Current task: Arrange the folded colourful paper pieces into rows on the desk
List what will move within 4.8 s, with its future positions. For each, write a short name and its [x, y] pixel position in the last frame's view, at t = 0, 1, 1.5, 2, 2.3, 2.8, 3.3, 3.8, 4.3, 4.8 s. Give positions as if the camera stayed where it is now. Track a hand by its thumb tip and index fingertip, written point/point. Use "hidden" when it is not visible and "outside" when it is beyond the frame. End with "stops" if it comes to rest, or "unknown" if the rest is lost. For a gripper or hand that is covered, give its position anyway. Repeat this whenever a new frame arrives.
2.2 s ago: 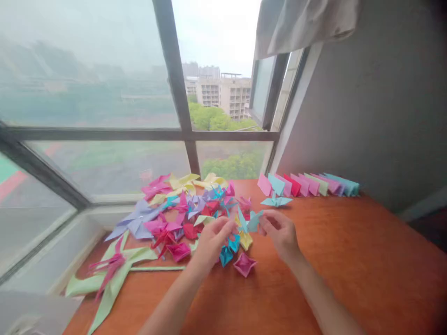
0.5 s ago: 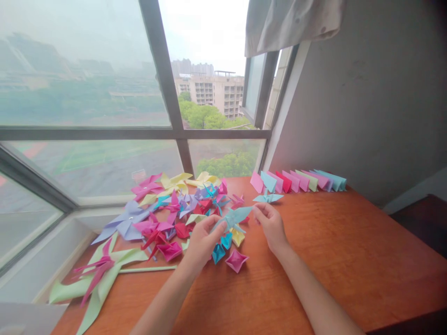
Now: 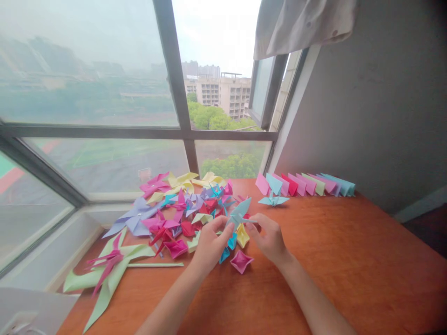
light blue paper crane: [239, 214] [300, 187] [303, 201] [292, 199] stops
left hand: [236, 224]/[236, 229] [243, 232]/[244, 238] [243, 232]/[243, 238] [242, 232]/[243, 239] [242, 232]/[243, 239] [242, 233]/[243, 239] [242, 233]/[243, 239] [238, 231]/[240, 236] [234, 230]/[232, 219] [223, 216]/[224, 211]
right hand: [247, 225]/[246, 228] [307, 193]/[308, 198] [307, 205]/[307, 206] [297, 202]/[297, 203] [296, 205]/[297, 206] [295, 204]/[296, 205] [295, 204]/[296, 206] [297, 200]/[297, 200] [285, 203]/[284, 203] [281, 204]/[279, 205]

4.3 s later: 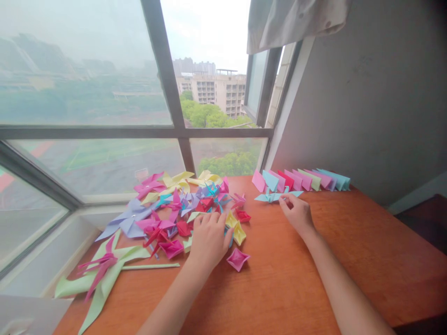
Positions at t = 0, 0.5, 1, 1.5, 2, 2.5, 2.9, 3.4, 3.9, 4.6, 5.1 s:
turquoise paper crane: [217, 206] [222, 204] [244, 217] [241, 225] [241, 226] [241, 230] [243, 227] [241, 219] stops
left hand: [230, 229]/[228, 218] [217, 215]/[219, 210] [226, 222]/[227, 216] [235, 228]/[235, 222] [237, 230]/[237, 231] [239, 231]/[239, 238] [239, 231]/[239, 238] [237, 226]/[234, 235] [238, 227]/[236, 235] [240, 230]/[237, 240] [242, 232]/[240, 243]
right hand: [281, 200]/[280, 200] [276, 201]/[276, 202] [254, 217]/[247, 217] [250, 224]/[246, 217] [250, 225]/[246, 218] [249, 229]/[245, 222] [255, 217]/[253, 214] [262, 207]/[259, 205] [248, 224]/[247, 225] [247, 227]/[244, 227] [249, 224]/[248, 227]

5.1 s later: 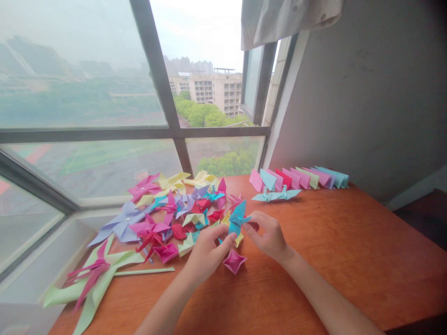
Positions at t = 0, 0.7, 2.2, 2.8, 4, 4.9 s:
turquoise paper crane: [237, 220] [320, 195] [300, 193] stops
right hand: [245, 225]/[244, 229] [325, 200]/[324, 201] [306, 196]/[306, 198] [306, 197]/[306, 197] [312, 196]/[312, 195] [239, 194]/[240, 188]

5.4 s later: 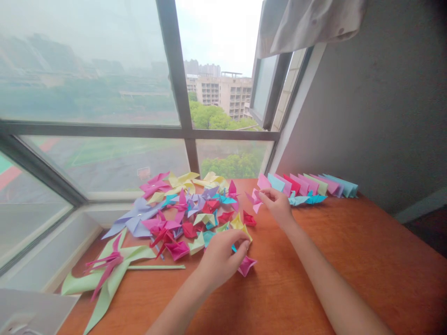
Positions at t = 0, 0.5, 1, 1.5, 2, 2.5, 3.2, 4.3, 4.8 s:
light pink paper crane: [255, 199] [263, 238] [246, 217] [251, 225] [259, 231] [253, 220] [247, 220] [333, 201] [332, 199]
left hand: [247, 245]/[251, 249] [246, 230]/[247, 238] [236, 222]/[234, 223] [246, 233]/[245, 240] [253, 242]/[251, 253] [246, 233]/[242, 241] [242, 229]/[238, 239] [251, 236]/[252, 248] [251, 236]/[252, 247]
right hand: [258, 193]/[258, 195] [261, 226]/[261, 231] [257, 214]/[252, 213] [251, 219]/[250, 217] [256, 215]/[252, 211] [262, 207]/[260, 204] [247, 224]/[247, 228] [335, 204]/[335, 204] [332, 202]/[333, 201]

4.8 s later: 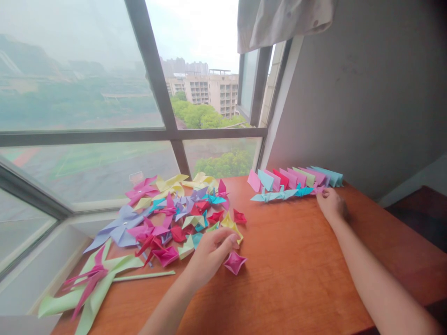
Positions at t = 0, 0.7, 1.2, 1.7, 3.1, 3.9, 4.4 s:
magenta paper crane: [222, 190] [222, 190] [222, 190] [236, 191] [233, 224] [237, 230] [225, 212]
left hand: [238, 235]/[241, 246] [234, 235]/[237, 244] [235, 238]/[237, 247] [235, 236]/[237, 244] [232, 233]/[232, 237] [233, 243]/[232, 250] [224, 222]/[224, 229]
right hand: [319, 193]/[321, 192] [282, 184]/[280, 183] [229, 194]/[228, 191] [243, 194]/[241, 194] [238, 218]/[236, 207] [248, 209]/[248, 208] [250, 203]/[250, 207]

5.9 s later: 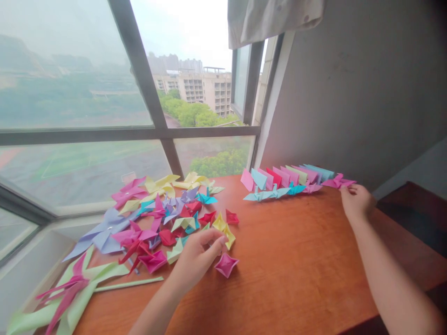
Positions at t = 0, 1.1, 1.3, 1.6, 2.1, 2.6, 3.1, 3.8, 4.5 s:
magenta paper crane: [339, 182] [328, 188] [327, 188] stops
turquoise paper crane: [206, 198] [206, 198] [206, 198] [206, 198] [206, 198] [210, 194] [221, 224] [221, 226] [228, 231]
left hand: [228, 238]/[228, 251] [226, 237]/[226, 248] [225, 236]/[226, 248] [223, 234]/[223, 246] [221, 237]/[223, 246] [222, 238]/[224, 249] [210, 223]/[216, 223] [217, 230]/[216, 224] [225, 238]/[226, 244]
right hand: [344, 185]/[346, 189] [336, 192]/[338, 188] unknown

